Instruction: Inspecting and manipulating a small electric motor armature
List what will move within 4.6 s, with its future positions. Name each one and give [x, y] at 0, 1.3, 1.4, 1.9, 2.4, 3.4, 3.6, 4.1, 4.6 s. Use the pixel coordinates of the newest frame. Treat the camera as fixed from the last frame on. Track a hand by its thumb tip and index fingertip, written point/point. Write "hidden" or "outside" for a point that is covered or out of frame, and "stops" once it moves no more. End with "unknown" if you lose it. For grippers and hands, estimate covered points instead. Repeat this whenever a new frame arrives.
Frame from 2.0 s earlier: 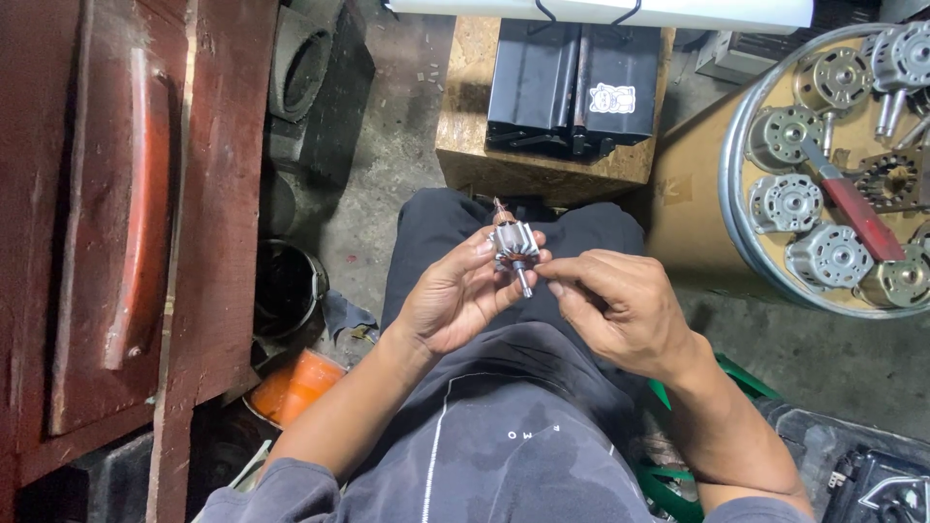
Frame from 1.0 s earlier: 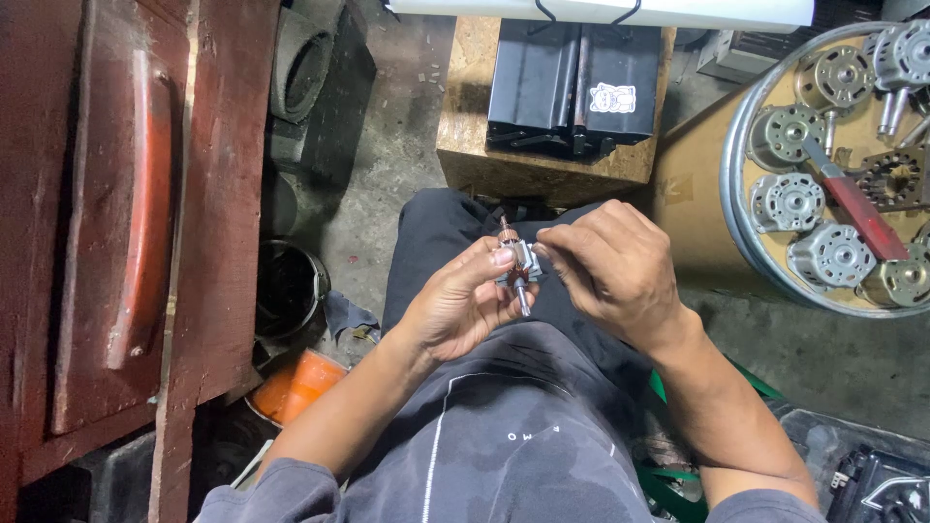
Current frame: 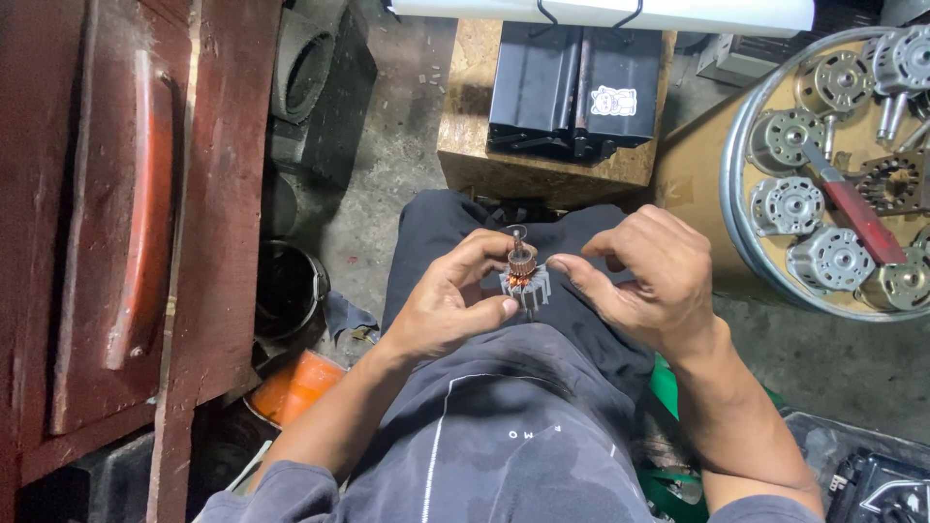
small motor armature with copper windings: [523, 280] [509, 284] [504, 280] [504, 248] [509, 246] [510, 251] [514, 261] [519, 267] [520, 268]
left hand: [519, 304]/[527, 252] [498, 310]/[512, 261] [486, 295]/[502, 242] [484, 263]/[508, 214] [486, 258]/[519, 222] [486, 249]/[512, 233] [501, 250]/[519, 249] [511, 249]/[515, 259] [509, 241]/[520, 261]
right hand: [560, 250]/[587, 251] [564, 255]/[587, 270] [564, 265]/[570, 270] [552, 284]/[539, 274] [551, 287]/[535, 278] [548, 281]/[533, 277] [544, 262]/[531, 258] [542, 241]/[538, 240] [537, 243]/[536, 241]

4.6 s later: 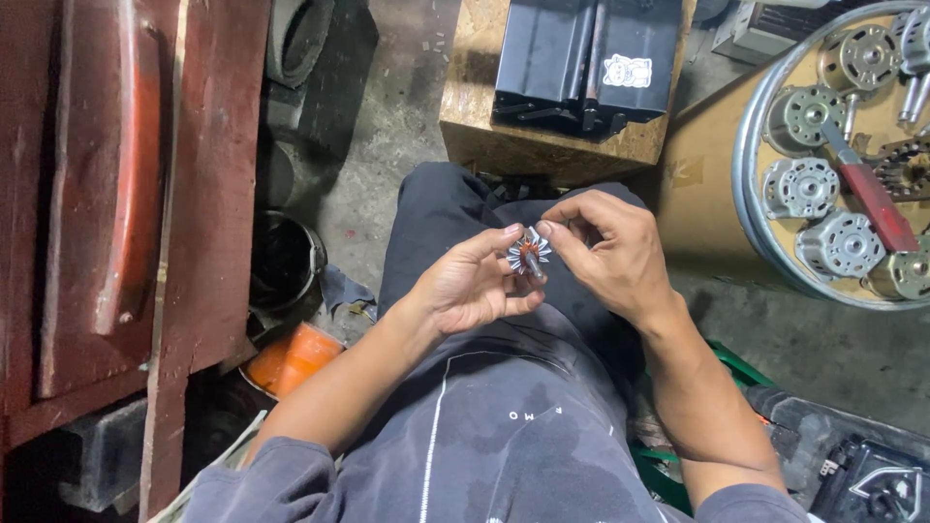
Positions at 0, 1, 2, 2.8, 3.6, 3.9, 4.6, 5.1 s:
small motor armature with copper windings: [527, 253] [521, 253] [527, 250] [528, 262] [515, 231] [516, 226] [515, 236] [518, 243]
left hand: [518, 224]/[528, 245] [515, 223]/[527, 243] [520, 272]/[533, 223] [515, 288]/[538, 246] [491, 240]/[524, 194] [493, 229]/[522, 192] [510, 223]/[514, 221] [517, 229]/[519, 223]
right hand: [547, 227]/[546, 225] [539, 229]/[541, 222] [556, 230]/[574, 234] [566, 241]/[586, 248] [561, 258]/[549, 248] [560, 261]/[548, 251] [541, 235]/[540, 235] [545, 219]/[547, 219]

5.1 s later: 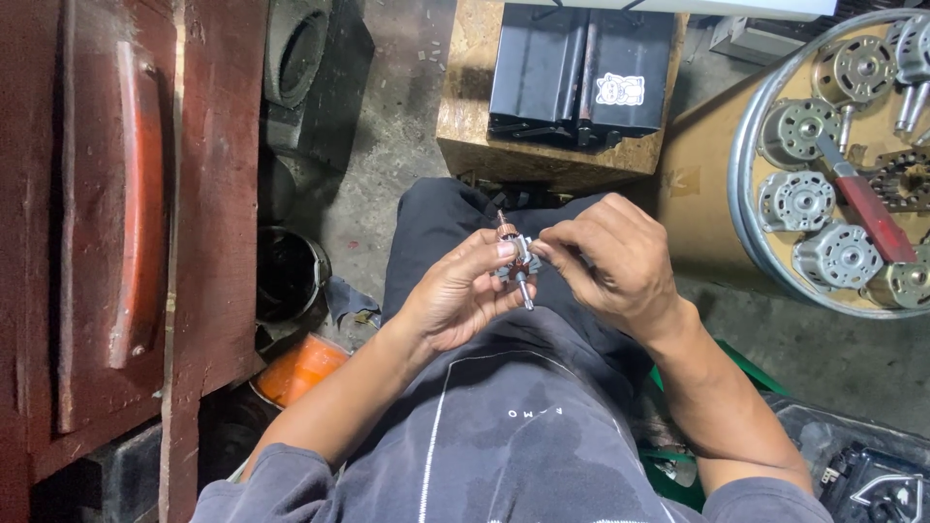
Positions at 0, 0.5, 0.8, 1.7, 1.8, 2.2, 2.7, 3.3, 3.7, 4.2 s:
small motor armature with copper windings: [516, 257] [519, 265] [521, 265] [521, 275] [521, 274] [520, 273] [520, 273] [507, 242] [514, 243] [515, 243]
left hand: [514, 244]/[516, 237] [525, 272]/[522, 237] [523, 294]/[524, 240] [516, 301]/[526, 262] [515, 299]/[525, 259] [515, 298]/[523, 259] [514, 299]/[523, 257] [481, 254]/[509, 220] [487, 256]/[521, 231] [488, 254]/[522, 233]
right hand: [540, 235]/[542, 234] [541, 232]/[546, 233] [553, 235]/[566, 237] [565, 246]/[583, 248] [566, 246]/[583, 248] [568, 245]/[585, 250] [567, 243]/[584, 248] [553, 265]/[547, 258] [552, 265]/[544, 259] [551, 268]/[540, 261]

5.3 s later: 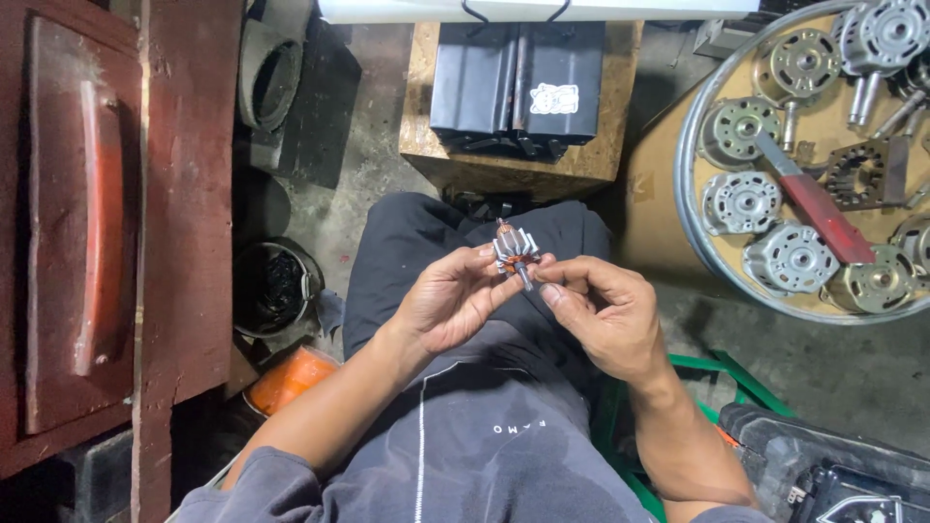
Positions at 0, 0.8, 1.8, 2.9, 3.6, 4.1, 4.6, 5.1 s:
small motor armature with copper windings: [514, 250] [500, 275] [463, 292] [478, 257] [480, 253] stops
left hand: [493, 251]/[521, 233] [472, 265]/[525, 239] [432, 293]/[484, 255] [455, 269]/[490, 231] [456, 269]/[490, 241] [457, 266]/[487, 233] [456, 264]/[481, 232] [452, 257]/[475, 233]
right hand: [542, 293]/[538, 283] [574, 275]/[581, 265] [538, 293]/[540, 285] [512, 302]/[500, 291] [507, 300]/[498, 287] [513, 301]/[502, 292] [504, 307]/[494, 302] [490, 308]/[497, 281]

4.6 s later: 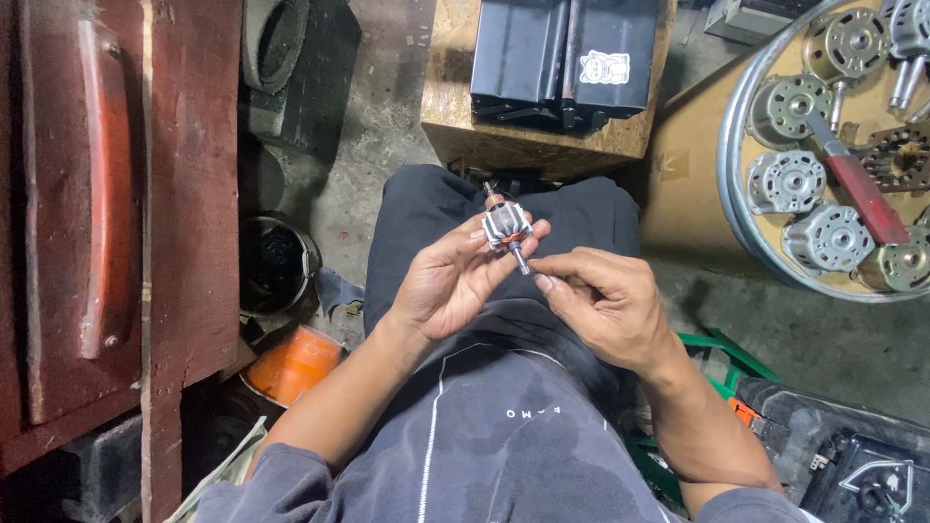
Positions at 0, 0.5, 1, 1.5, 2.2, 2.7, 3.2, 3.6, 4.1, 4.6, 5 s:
small motor armature with copper windings: [506, 227] [502, 222] [506, 222] [512, 222] [514, 221] [514, 221] [500, 216] [501, 214] [516, 225] [517, 247] [519, 250]
left hand: [484, 237]/[508, 204] [480, 230]/[503, 205] [485, 232]/[502, 206] [495, 233]/[508, 202] [492, 231]/[516, 197] [494, 231]/[513, 200] [474, 224]/[502, 186] [475, 223]/[510, 189] [490, 229]/[513, 206] [511, 236]/[518, 231] [516, 237]/[519, 234]
right hand: [541, 280]/[531, 275] [525, 282]/[533, 253] [522, 262]/[516, 235] [532, 260]/[523, 234] [529, 259]/[530, 229] [528, 261]/[527, 234] [536, 285]/[536, 261] [541, 280]/[530, 259] [544, 274]/[536, 262] [542, 240]/[531, 237] [547, 235]/[537, 236]

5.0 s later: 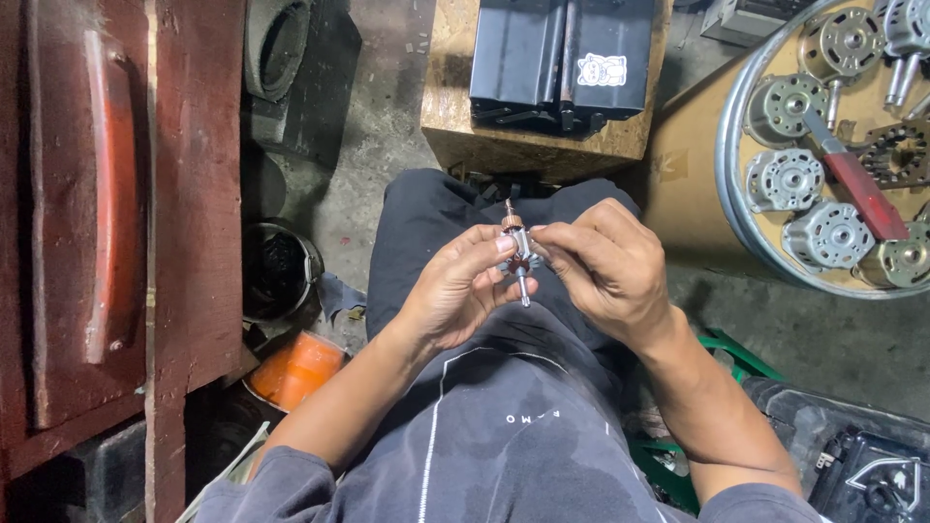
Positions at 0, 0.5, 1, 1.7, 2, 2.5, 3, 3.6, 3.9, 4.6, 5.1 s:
small motor armature with copper windings: [517, 250] [520, 259] [525, 263] [520, 267] [516, 265] [513, 271] [500, 264] [494, 265] [496, 265] [495, 258] [490, 247]
left hand: [514, 237]/[517, 234] [529, 264]/[522, 231] [513, 288]/[523, 239] [507, 289]/[524, 246] [499, 287]/[523, 243] [483, 274]/[525, 237] [518, 285]/[517, 234] [511, 282]/[515, 239] [508, 273]/[517, 237] [497, 253]/[507, 226] [483, 237]/[496, 213]
right hand: [545, 234]/[535, 236] [546, 228]/[541, 227] [561, 241]/[566, 239] [572, 241]/[580, 243] [568, 241]/[577, 243] [562, 245]/[572, 249] [545, 259]/[551, 262] [535, 273]/[539, 276] [536, 273]/[540, 277] [528, 281]/[524, 277] [525, 285]/[514, 277]

